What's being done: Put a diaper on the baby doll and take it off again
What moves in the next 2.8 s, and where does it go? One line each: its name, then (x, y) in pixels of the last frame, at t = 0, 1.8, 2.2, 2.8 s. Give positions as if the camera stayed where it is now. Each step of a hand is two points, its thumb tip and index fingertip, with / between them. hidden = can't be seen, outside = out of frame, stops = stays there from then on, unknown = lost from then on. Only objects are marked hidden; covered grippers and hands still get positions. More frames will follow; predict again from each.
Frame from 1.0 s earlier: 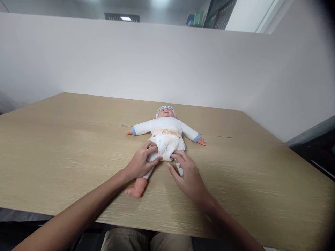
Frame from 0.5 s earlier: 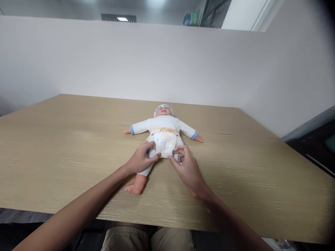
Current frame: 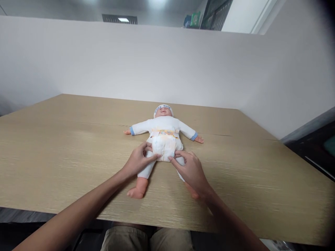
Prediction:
baby doll in white outfit: (164, 129) outside outside outside
white disposable diaper: (164, 145) outside outside outside
left hand: (160, 155)/(155, 150) outside/(142, 250) outside outside
right hand: (170, 156)/(173, 158) (214, 238)/(194, 213) unknown

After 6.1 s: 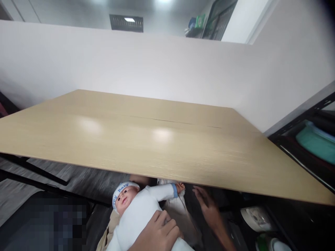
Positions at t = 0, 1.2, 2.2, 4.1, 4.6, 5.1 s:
baby doll in white outfit: (147, 220) (143, 228) (167, 144) (168, 115) stops
left hand: (181, 237)/(176, 234) (115, 231)/(111, 209) (147, 136)/(141, 133) (160, 196)/(159, 195) (178, 202)/(175, 202) (172, 231)/(168, 205)
right hand: (195, 189)/(191, 188) (168, 199)/(155, 184) (185, 141)/(189, 142) (196, 187)/(200, 181) (177, 203)/(176, 198) unknown

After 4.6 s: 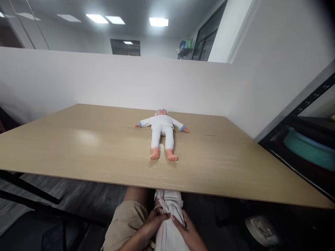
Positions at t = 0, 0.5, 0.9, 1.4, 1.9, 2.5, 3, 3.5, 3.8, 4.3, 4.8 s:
baby doll in white outfit: (162, 125) (162, 125) (162, 125) (162, 125) (162, 125) (161, 120) (157, 115) (160, 116) (162, 120) (162, 124) (162, 131)
white disposable diaper: (170, 220) (171, 211) (163, 202) (163, 203) (159, 192) (160, 174) (160, 159) (160, 146) (160, 139) stops
left hand: (175, 212)/(173, 214) (165, 238)/(162, 214) (159, 199)/(152, 197) (152, 204)/(149, 195) (151, 148)/(167, 143) (172, 133)/(178, 130) (172, 116)/(175, 110) (170, 125)/(174, 118) (165, 132)/(170, 124) (141, 146)/(155, 141) (148, 144)/(156, 143)

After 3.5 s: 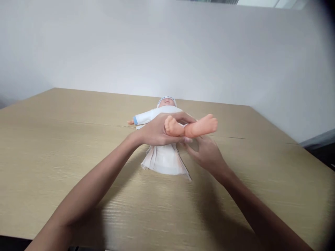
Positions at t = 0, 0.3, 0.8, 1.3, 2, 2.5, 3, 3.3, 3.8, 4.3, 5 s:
baby doll in white outfit: (166, 115) (170, 121) (169, 125) (168, 134) stops
white disposable diaper: (168, 176) (168, 162) (168, 162) (168, 162) (171, 131) (169, 131) (170, 147) (173, 154) (173, 155) (172, 156) (163, 151)
left hand: (190, 143)/(198, 126) (179, 157)/(189, 138) (135, 164)/(158, 159) (146, 165)/(159, 161) (161, 117)/(160, 119) (163, 117)/(160, 123) (156, 120)/(157, 119) (186, 138)/(184, 135) (188, 149)/(184, 135) (185, 148)/(184, 132) (141, 145)/(135, 144)

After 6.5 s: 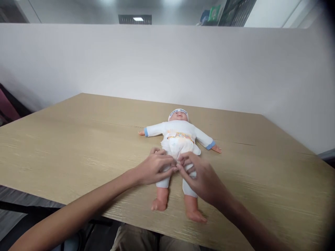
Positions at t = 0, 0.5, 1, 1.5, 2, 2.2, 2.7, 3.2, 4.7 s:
baby doll in white outfit: (179, 136) (179, 136) (179, 136) (179, 136) (179, 136) (179, 136) (179, 136) (179, 136) outside
white disposable diaper: (179, 146) (180, 147) (180, 147) (180, 148) (179, 149) (179, 151) (179, 150) (180, 149) outside
left hand: (176, 167)/(173, 167) (176, 160)/(168, 162) (175, 160)/(173, 159) (174, 160)/(170, 158) (173, 159)/(167, 151) (175, 159)/(170, 156) (173, 154)/(171, 154) (155, 147)/(156, 142) outside
right hand: (181, 163)/(180, 161) (183, 163)/(186, 167) (182, 165)/(182, 164) (184, 162)/(189, 159) (187, 160)/(189, 161) (185, 162)/(186, 164) (188, 158)/(189, 160) (211, 161)/(210, 156) outside

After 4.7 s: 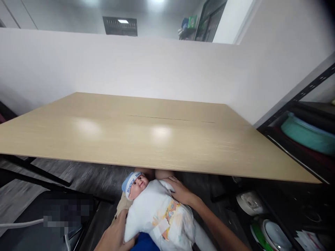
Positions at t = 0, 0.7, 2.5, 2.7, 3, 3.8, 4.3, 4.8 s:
baby doll in white outfit: (154, 209) (160, 207) (152, 205) (154, 208) (150, 208) (151, 208) (149, 211) (149, 218)
white disposable diaper: (174, 222) (181, 220) hidden (180, 189) (171, 186) (184, 197) (184, 197) hidden
left hand: (147, 203)/(145, 186) (171, 221)/(171, 219) (190, 231)/(189, 209) (191, 237)/(191, 215) (191, 239)/(188, 218) (190, 241)/(185, 217) outside/(187, 224) unknown
right hand: (170, 190)/(162, 181) (181, 187)/(178, 190) unknown

